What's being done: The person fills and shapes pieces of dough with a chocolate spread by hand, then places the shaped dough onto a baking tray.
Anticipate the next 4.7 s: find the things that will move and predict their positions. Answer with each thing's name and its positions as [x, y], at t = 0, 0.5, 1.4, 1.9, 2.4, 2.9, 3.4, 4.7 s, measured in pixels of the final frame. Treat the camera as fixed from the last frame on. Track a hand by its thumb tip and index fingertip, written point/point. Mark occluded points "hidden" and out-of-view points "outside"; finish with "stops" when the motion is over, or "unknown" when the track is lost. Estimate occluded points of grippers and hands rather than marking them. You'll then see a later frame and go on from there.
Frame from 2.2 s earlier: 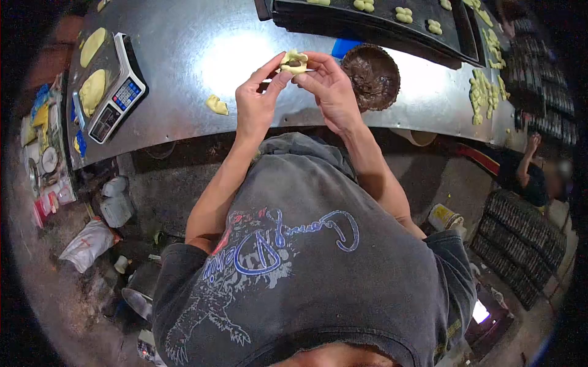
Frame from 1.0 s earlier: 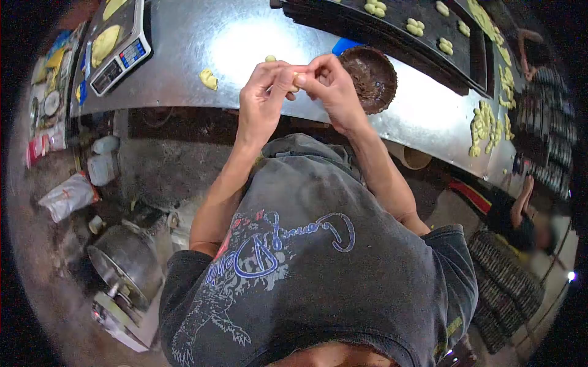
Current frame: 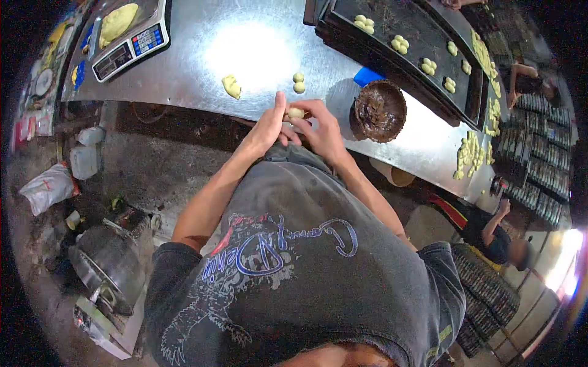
small filled dough ball: [296, 113] [302, 103] [311, 89] [311, 89] [311, 89] [311, 89] hidden hidden
small yellow dough piece: [234, 91] [234, 91] [312, 124] [358, 115] [391, 111] [393, 121] [351, 93] [344, 98]
left hand: [280, 94]/[300, 112] [201, 89]/[208, 80] [278, 69]/[278, 60] [401, 153]/[400, 138] [349, 117]/[345, 121] [365, 125]/[351, 110] [349, 104]/[348, 92] [365, 100]/[364, 87]
right hand: [297, 116]/[299, 102] [282, 83]/[289, 75] [318, 122]/[313, 117] [378, 140]/[373, 132] [392, 122]/[391, 112] [412, 118]/[399, 115] [365, 109]/[366, 92] [358, 98]/[357, 96]

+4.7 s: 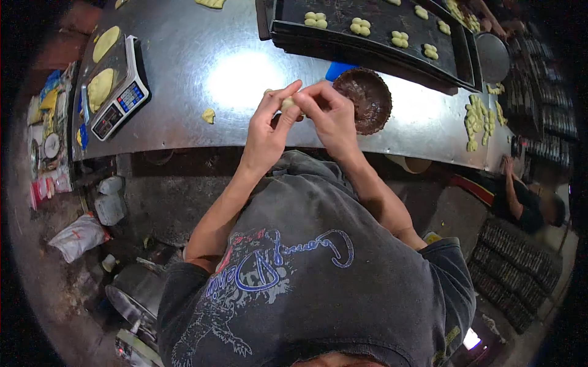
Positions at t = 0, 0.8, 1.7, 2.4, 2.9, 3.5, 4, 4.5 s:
small filled dough ball: hidden hidden [270, 104] [274, 100] [277, 98] [462, 56] [457, 67] [457, 69]
pair of filled dough balls: [271, 98] [271, 98] [268, 101] [273, 99] [277, 97] [463, 56] [458, 67] [456, 68]
small yellow dough piece: [288, 106] [275, 93] [271, 105] [275, 101] [277, 98] [461, 56] [456, 67] [459, 71]
left hand: [296, 102]/[300, 88] [258, 104]/[256, 99] [307, 121]/[316, 80] [364, 152]/[399, 97] [389, 141]/[430, 92] [480, 165]/[501, 146] [344, 155]/[339, 128] [226, 123]/[214, 109]
right hand: [296, 101]/[298, 99] [275, 98]/[271, 84] [263, 107]/[263, 95] [269, 107]/[265, 99] [268, 112]/[268, 96] [466, 56]/[461, 51] [456, 58]/[466, 63] [370, 93]/[366, 90]

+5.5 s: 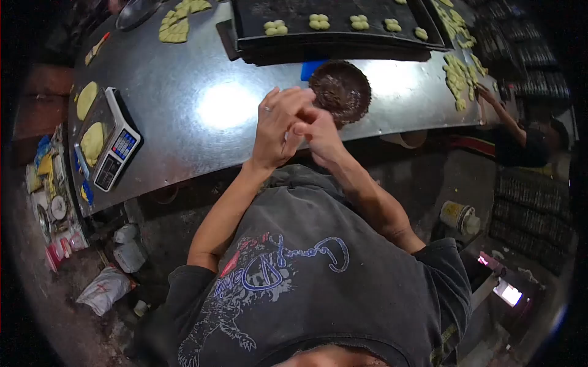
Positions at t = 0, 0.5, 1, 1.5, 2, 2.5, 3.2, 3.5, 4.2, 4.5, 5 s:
small yellow dough piece: [297, 107] [353, 95] [345, 80] [340, 81] [296, 83] [279, 130] [189, 123] [183, 128] [244, 106] stops
round bowl of chocolate spread: [339, 92] [339, 92] [339, 84] [344, 73] stops
left hand: [305, 121]/[304, 96] [310, 110]/[307, 110] [308, 105]/[325, 107] [295, 103]/[287, 89] [301, 91]/[298, 82] [271, 124]/[278, 129] [170, 130]/[168, 115] [136, 125]/[166, 127] [167, 94]/[175, 95] [155, 44]/[155, 46] [164, 32]/[164, 32]
right hand: [289, 119]/[283, 111] [360, 84]/[357, 88] [351, 70]/[350, 76] [346, 65]/[339, 75] [312, 92]/[307, 80] [290, 135]/[280, 125] [169, 124]/[176, 121] [157, 129]/[162, 117] [209, 104]/[215, 87] [176, 50]/[181, 40] [172, 32]/[176, 23]

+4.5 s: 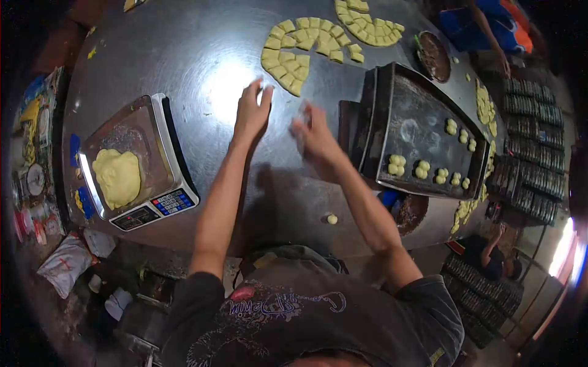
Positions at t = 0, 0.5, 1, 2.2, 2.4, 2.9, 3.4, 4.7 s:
wedge of cut dough pieces: [287, 71] [293, 79] [283, 223] stops
small yellow dough piece: hidden hidden hidden hidden [411, 300] [419, 231] [422, 276] [400, 304]
left hand: [270, 88]/[262, 81] [290, 75]/[280, 64] [261, 265]/[262, 261] [403, 308]/[407, 294] [404, 294]/[415, 276] [390, 245]/[379, 234] [404, 271]/[405, 260] [392, 292]/[396, 284]
right hand: [297, 122]/[305, 105] [298, 80]/[304, 64] [319, 265]/[318, 261] [391, 297]/[388, 287] [407, 283]/[402, 276] [412, 226]/[417, 218] [430, 256]/[420, 258] [394, 289]/[395, 282]

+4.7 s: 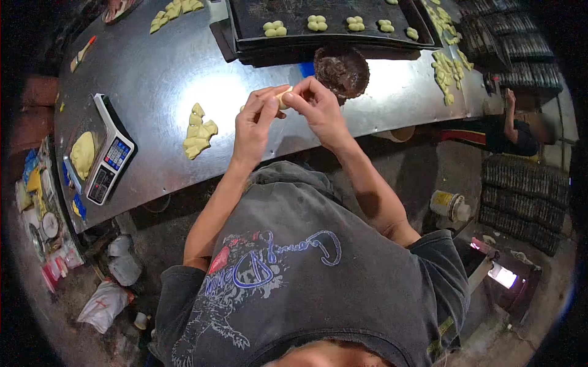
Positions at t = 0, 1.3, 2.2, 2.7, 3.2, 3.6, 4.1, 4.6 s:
small yellow dough piece: [284, 98] [252, 112] [250, 107] [254, 124] stops
small yellow dough piece: hidden hidden hidden hidden [230, 131] [299, 87] [355, 61] [353, 79]
left hand: [274, 98]/[288, 93] [249, 140]/[236, 138] [174, 165]/[182, 157] [205, 151]/[197, 137] [215, 111]/[223, 98] [327, 117]/[321, 87] [319, 136]/[313, 124] [299, 128]/[297, 120]
right hand: [283, 98]/[291, 95] [253, 117]/[247, 107] [248, 114]/[246, 101] [203, 131]/[196, 121] [231, 132]/[230, 133] [305, 109]/[296, 104] [355, 65]/[356, 62] [361, 64]/[354, 74]

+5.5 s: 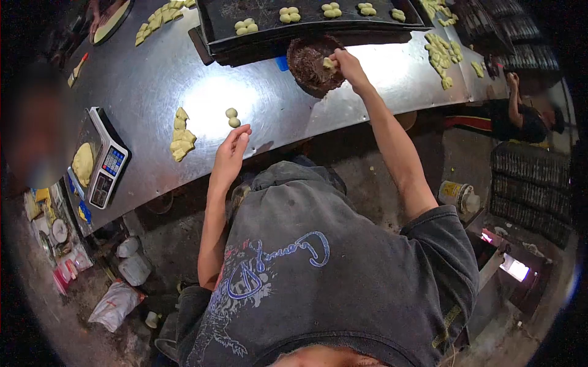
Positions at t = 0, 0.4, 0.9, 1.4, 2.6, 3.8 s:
small yellow dough piece: [330, 63] [318, 80] [311, 68] [241, 87] [270, 96] [235, 116]
left hand: [246, 134]/[249, 127] [265, 128]/[265, 122] [261, 118]/[262, 110] [238, 96]/[238, 88] [276, 96]/[272, 79] [203, 158]/[206, 153]
right hand: [337, 50]/[331, 56] [320, 75]/[319, 73] [323, 53]/[308, 58] [248, 96]/[246, 79] [273, 91]/[275, 88] [234, 124]/[234, 105]

